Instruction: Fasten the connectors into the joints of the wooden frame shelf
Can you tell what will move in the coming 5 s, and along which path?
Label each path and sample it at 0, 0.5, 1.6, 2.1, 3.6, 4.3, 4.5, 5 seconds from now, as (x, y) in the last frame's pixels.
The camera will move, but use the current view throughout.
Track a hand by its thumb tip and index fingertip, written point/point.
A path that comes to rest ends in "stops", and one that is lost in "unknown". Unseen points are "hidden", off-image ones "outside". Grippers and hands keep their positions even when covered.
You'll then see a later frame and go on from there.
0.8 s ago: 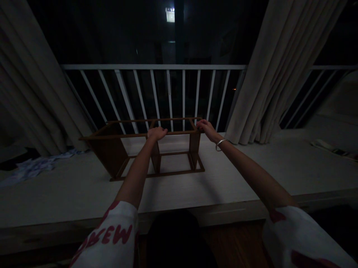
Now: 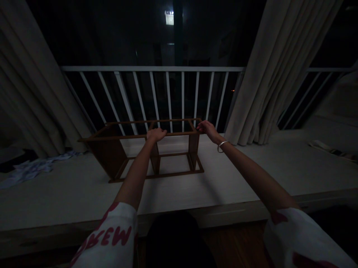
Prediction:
right hand: (203, 122)/(200, 125) (203, 121)/(200, 125) (197, 121)/(198, 124) (196, 120)/(198, 125) (198, 123)/(195, 127) (199, 122)/(196, 128) (198, 127)/(196, 129) (199, 128)/(198, 129)

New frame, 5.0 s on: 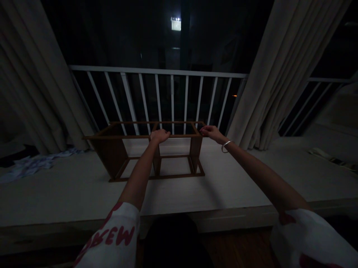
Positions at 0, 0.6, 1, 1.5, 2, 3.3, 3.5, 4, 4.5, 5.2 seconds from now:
wooden frame shelf: (153, 151) (153, 151) (153, 151) (153, 151) (153, 151) (153, 151) (153, 151) (153, 151) (155, 151) (164, 156)
left hand: (169, 133)/(166, 135) (170, 132)/(166, 135) (170, 133)/(165, 135) (170, 133)/(165, 135) (169, 133)/(165, 135) (169, 133)/(165, 136) (170, 133)/(165, 136) (170, 133)/(166, 136) (171, 133)/(166, 137) (172, 137)/(167, 143)
right hand: (202, 131)/(202, 132) (204, 129)/(204, 130) (208, 130)/(208, 125) (205, 133)/(204, 132) (205, 132)/(203, 132) (206, 134)/(205, 134) (205, 134)/(205, 134) (206, 134)/(205, 133) (207, 134)/(206, 134) (213, 148)/(212, 146)

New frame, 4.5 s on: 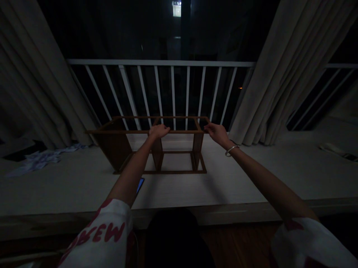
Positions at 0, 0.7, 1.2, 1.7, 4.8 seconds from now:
wooden frame shelf: (155, 146) (165, 151) (176, 157) (179, 162) (181, 169)
left hand: (170, 128)/(165, 132) (171, 132)/(166, 138) (174, 137)/(170, 142) (172, 139)/(170, 143) unknown
right hand: (208, 129)/(206, 129) (213, 143)/(212, 142) (220, 157)/(219, 157) (221, 167)/(217, 165) (223, 164)/(214, 163)

